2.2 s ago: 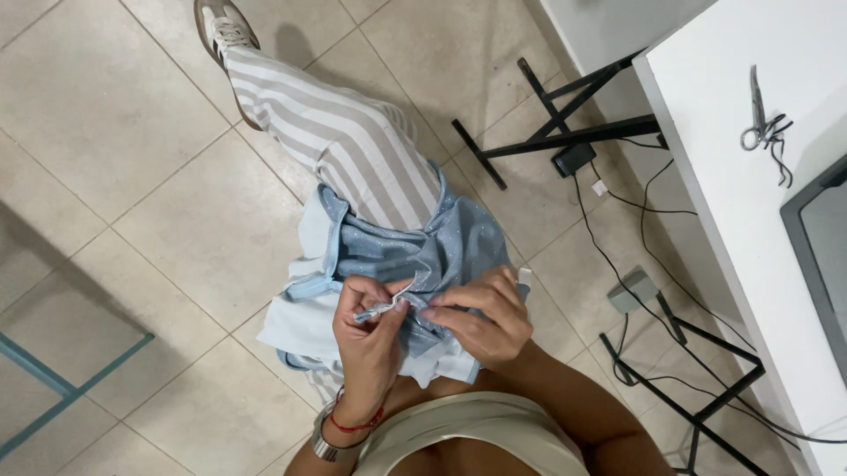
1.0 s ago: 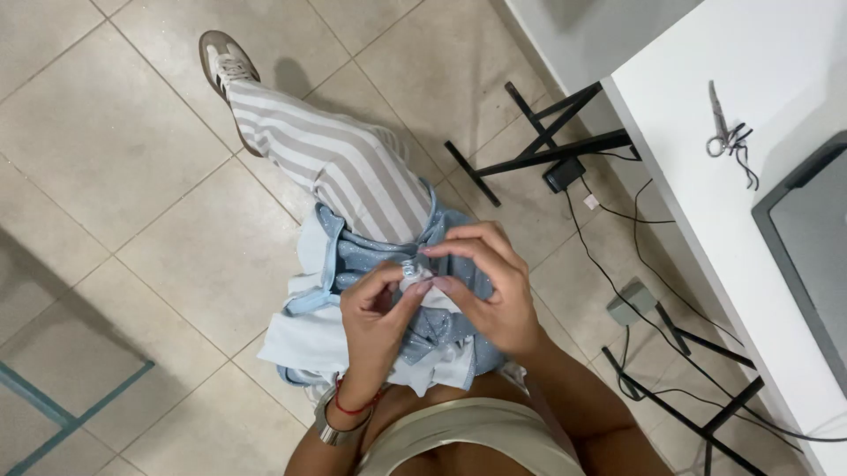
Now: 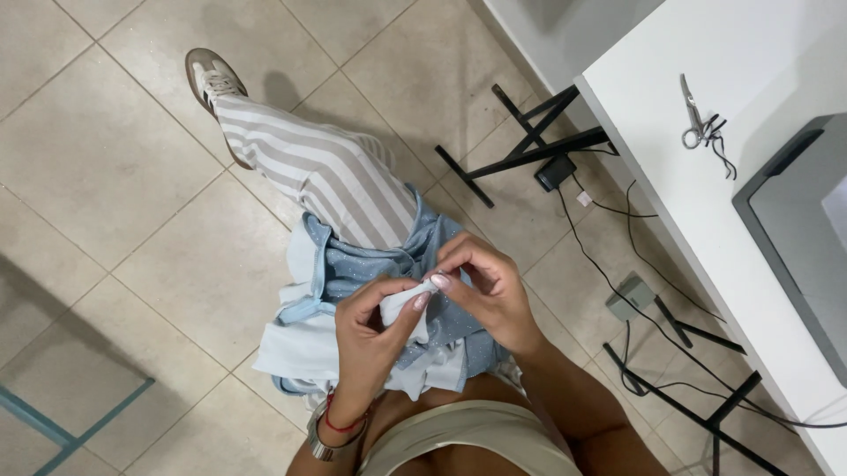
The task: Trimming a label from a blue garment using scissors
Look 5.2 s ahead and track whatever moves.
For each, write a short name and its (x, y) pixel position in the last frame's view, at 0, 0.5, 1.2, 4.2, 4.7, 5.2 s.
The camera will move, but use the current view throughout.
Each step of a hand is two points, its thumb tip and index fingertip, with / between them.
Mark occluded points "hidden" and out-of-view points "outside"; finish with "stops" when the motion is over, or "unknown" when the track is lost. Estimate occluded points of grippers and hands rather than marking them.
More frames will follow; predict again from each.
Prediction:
small pale blue and white fabric piece: (406, 301) (403, 304) (404, 301) (434, 286) (418, 292) (414, 284)
left hand: (426, 296)/(425, 289) (424, 294)/(422, 288) (419, 293)/(417, 282) (434, 254)/(431, 242) (418, 267)/(416, 256) (416, 261)/(412, 252)
right hand: (435, 279)/(433, 278) (436, 281)/(424, 278) (421, 288)/(418, 268) unknown

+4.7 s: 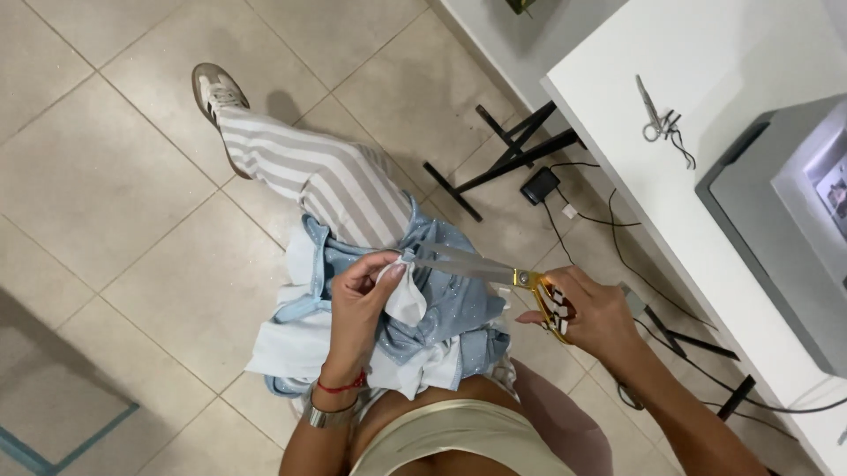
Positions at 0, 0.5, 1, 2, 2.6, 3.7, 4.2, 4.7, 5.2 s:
small pale blue and white fabric piece: (404, 290) (400, 281) (403, 283) (393, 301) (390, 304) (398, 294) (403, 301) (382, 287) (385, 273)
large gold-handled scissors: (516, 278) (510, 267) (504, 269) (443, 301) (441, 302) (471, 257) (393, 277) (428, 186) outside
left hand: (403, 265)/(401, 256) (401, 259)/(398, 251) (408, 262)/(405, 251) (395, 293)/(386, 299) (391, 299)/(385, 303) (391, 281)/(385, 285) (390, 273)/(389, 280) (381, 254)/(380, 251) (376, 263)/(368, 258)
right hand: (526, 311)/(544, 282) (525, 284)/(537, 265) (520, 284)/(530, 264) (469, 341)/(458, 310) (470, 339)/(456, 311) (474, 277)/(479, 260) (412, 274)/(413, 259) (477, 125)/(476, 125) outside

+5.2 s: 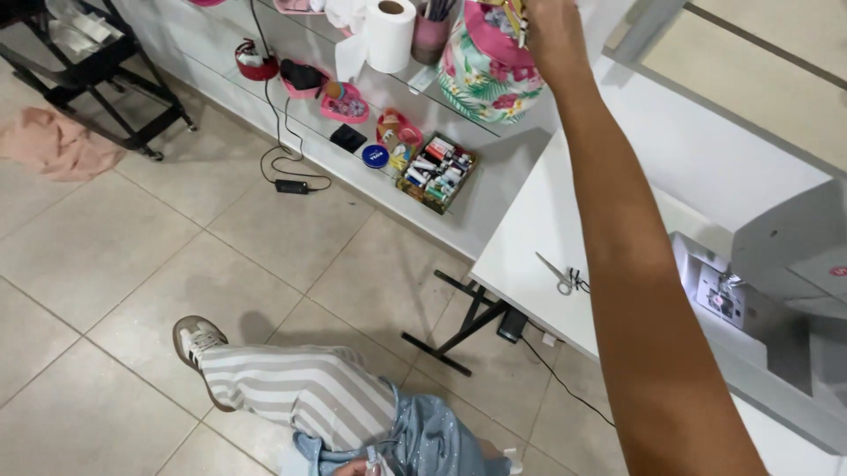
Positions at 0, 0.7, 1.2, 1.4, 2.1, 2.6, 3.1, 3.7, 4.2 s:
small pale blue and white fabric piece: (377, 464) outside outside outside outside outside outside outside outside
large gold-handled scissors: (510, 16) (462, 412) (459, 426) (453, 434) (440, 449) (432, 464) (429, 468) (420, 423) (380, 436)
left hand: (366, 455)/(357, 452) (363, 467)/(359, 447) outside/(374, 463) outside/(377, 462) outside/(378, 455) outside/(391, 472) outside/(393, 474) outside/(377, 457) (377, 475)/(345, 460)
right hand: (542, 23)/(525, 7) (499, 435)/(477, 404) (511, 451)/(472, 427) (500, 458)/(462, 439) (484, 471)/(455, 456) outside/(453, 470) outside/(459, 473) (445, 457)/(440, 439) (391, 465)/(390, 441)

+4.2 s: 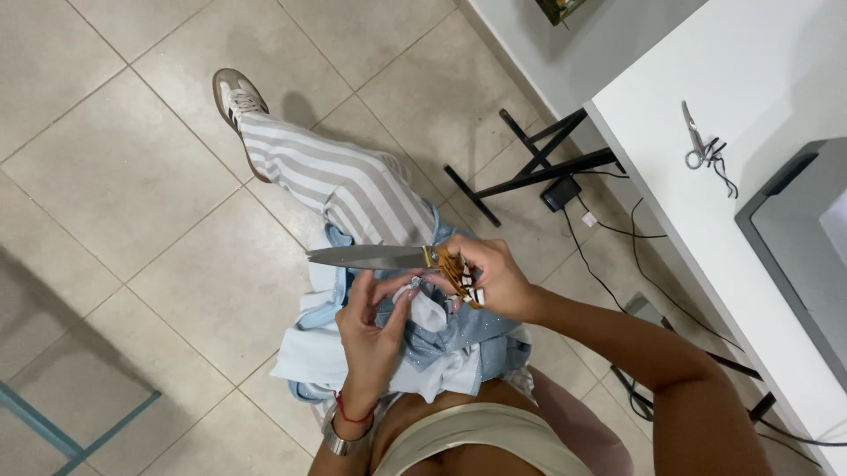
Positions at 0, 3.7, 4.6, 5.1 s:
small pale blue and white fabric piece: (422, 305) (485, 374) (431, 282) (416, 258)
left hand: (413, 292)/(386, 268) (488, 383)/(470, 336) (415, 276)/(401, 252) (396, 253)/(373, 226)
right hand: (428, 288)/(434, 266) outside (452, 294)/(459, 276) (439, 259)/(454, 258)

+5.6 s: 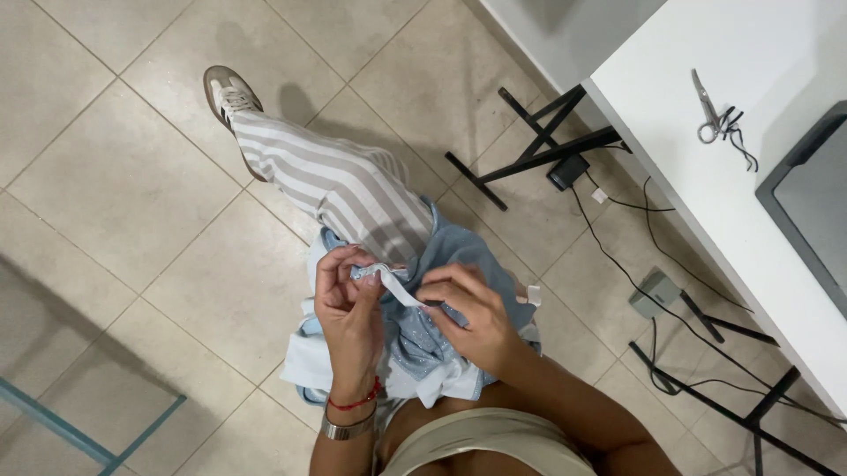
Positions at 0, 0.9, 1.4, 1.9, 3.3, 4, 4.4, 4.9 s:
small pale blue and white fabric piece: (394, 284) (428, 280) (421, 304) (423, 311) (429, 309) stops
left hand: (373, 272)/(351, 250) (416, 300)/(409, 293) (432, 305)/(422, 293) (437, 304)/(427, 295) (423, 308)/(419, 322) (429, 309)/(436, 311) (427, 308)/(417, 307) (426, 302)/(420, 306)
right hand: (422, 297)/(415, 296) (434, 298)/(454, 278) (434, 310)/(450, 287) (438, 292)/(439, 285) (445, 306)/(449, 315) (450, 309)/(450, 316) (445, 298)/(430, 278) (434, 297)/(436, 290)

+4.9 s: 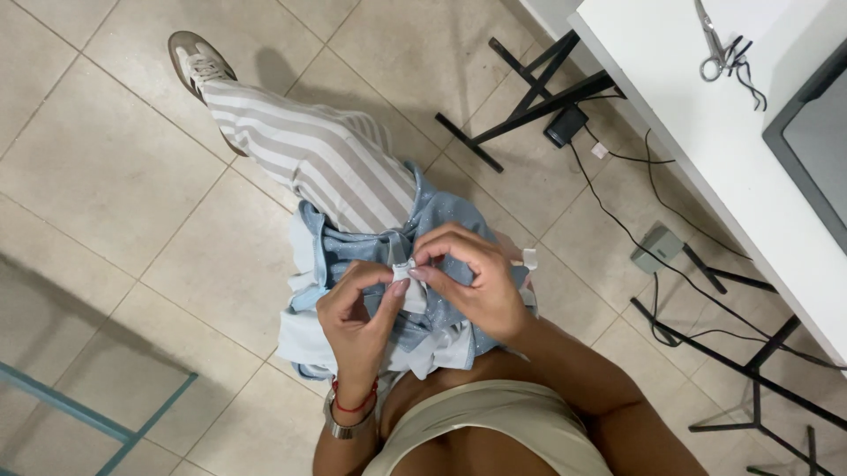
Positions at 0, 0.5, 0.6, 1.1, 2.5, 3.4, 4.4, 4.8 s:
left hand: (405, 276)/(398, 281) (392, 277)/(395, 281) (389, 277)/(395, 278) (386, 275)/(388, 267) (375, 265)/(378, 262) (398, 274)/(376, 249) (414, 274)/(412, 275) (407, 271)/(408, 268)
right hand: (412, 271)/(413, 263) (412, 274)/(413, 267) (412, 275)/(414, 266) (418, 272)/(414, 264) (417, 288)/(407, 262) (409, 273)/(412, 263) (410, 269)/(411, 257) (417, 262)/(420, 255)

